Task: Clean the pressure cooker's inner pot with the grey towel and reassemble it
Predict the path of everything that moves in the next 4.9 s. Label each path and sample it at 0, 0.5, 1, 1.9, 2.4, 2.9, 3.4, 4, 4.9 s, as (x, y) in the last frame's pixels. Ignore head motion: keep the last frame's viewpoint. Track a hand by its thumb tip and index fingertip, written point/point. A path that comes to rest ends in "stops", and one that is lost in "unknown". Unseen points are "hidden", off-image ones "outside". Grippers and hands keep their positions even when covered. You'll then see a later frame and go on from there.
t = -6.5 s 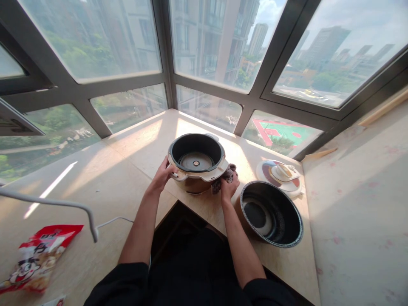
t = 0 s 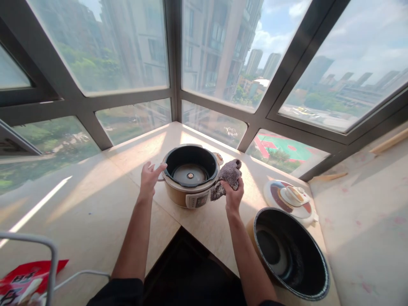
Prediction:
gold and white pressure cooker body: (191, 174) (190, 174) (199, 180) (203, 181) stops
grey towel: (228, 178) (224, 190) (236, 203) (232, 221) (231, 231) (305, 286) outside (366, 282) (383, 295)
black inner pot: (289, 252) (289, 252) (289, 252) (289, 252) (289, 252) (289, 252) (289, 252) (284, 243) (283, 243)
left hand: (167, 164)/(153, 160) (173, 170)/(154, 163) (180, 168)/(172, 156) (186, 165)/(188, 153) (187, 161)/(182, 153) unknown
right hand: (224, 182)/(233, 174) (219, 191)/(227, 182) (226, 204)/(235, 194) unknown

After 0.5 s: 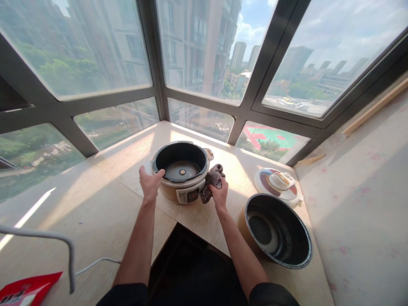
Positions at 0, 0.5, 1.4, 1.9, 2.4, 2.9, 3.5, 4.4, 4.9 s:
gold and white pressure cooker body: (181, 172) (190, 177) (195, 177) stops
grey towel: (213, 182) (223, 192) (221, 210) (220, 219) (278, 252) outside (338, 245) (349, 252) (315, 272)
left hand: (163, 169)/(143, 165) (170, 167)/(161, 156) (176, 163)/(176, 151) (176, 159)/(170, 151) unknown
right hand: (210, 185)/(218, 176) (217, 195)/(225, 185) unknown

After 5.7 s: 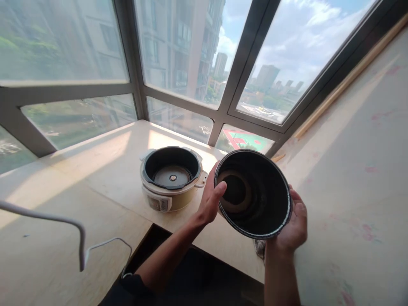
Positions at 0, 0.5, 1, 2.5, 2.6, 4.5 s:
gold and white pressure cooker body: (172, 178) (172, 178) (172, 178) (172, 178) (172, 178) (186, 188)
black inner pot: (252, 194) (190, 152) (174, 157) (176, 170) (176, 170) (187, 175)
left hand: (224, 182)/(222, 161) (151, 144)/(157, 131) (140, 146)/(146, 137) (142, 158)/(145, 154) (148, 159)/(147, 156) (165, 166)/(167, 170)
right hand: (302, 204)/(292, 193) (219, 148)/(226, 139) (197, 150)/(203, 144) (194, 155)/(195, 159) (193, 157)/(194, 159) (217, 180)/(214, 180)

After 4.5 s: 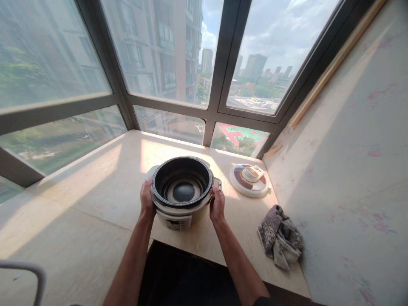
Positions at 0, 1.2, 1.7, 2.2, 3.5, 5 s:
gold and white pressure cooker body: (182, 200) (224, 208) (221, 207) (224, 209) hidden (221, 221)
black inner pot: (182, 183) (215, 198) (215, 198) (215, 198) (215, 198) hidden
white and maroon cooker lid: (249, 178) (252, 176) (253, 171) (255, 167) (230, 185) (224, 190)
left hand: (155, 179)/(158, 183) (198, 173)/(193, 170) (194, 173)/(191, 171) (194, 173)/(193, 171) unknown
right hand: (213, 186)/(211, 186) (257, 171)/(260, 167) unknown

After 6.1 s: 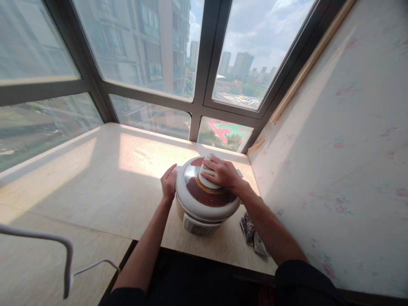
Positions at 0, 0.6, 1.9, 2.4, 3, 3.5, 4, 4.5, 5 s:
gold and white pressure cooker body: (204, 217) (206, 217) (233, 221) (249, 219) (246, 217) stops
white and maroon cooker lid: (208, 184) (209, 184) (239, 188) (256, 189) stops
left hand: (176, 170)/(176, 165) (176, 169)/(176, 165) (204, 183)/(210, 182) (224, 184)/(227, 182) (212, 206)/(212, 201) (185, 216)/(188, 214) (186, 215)/(186, 219) (190, 209)/(183, 220) (186, 206)/(181, 219)
right hand: (202, 173)/(203, 165) (217, 175)/(216, 157) unknown

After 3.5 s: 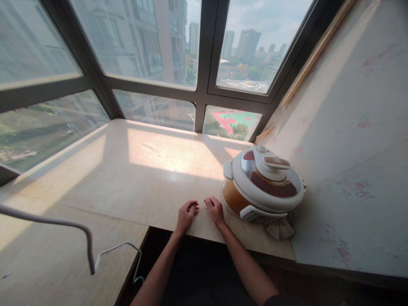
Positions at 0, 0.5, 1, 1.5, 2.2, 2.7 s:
left hand: (195, 205)/(198, 203) (196, 203)/(196, 207) (200, 198)/(193, 208) (196, 194)/(191, 207) (195, 195)/(191, 206) (200, 199)/(195, 211)
right hand: (206, 198)/(204, 203) (211, 196)/(214, 208) (209, 198)/(213, 208) (210, 196)/(214, 208) (207, 199)/(211, 210) (234, 222)/(237, 239)

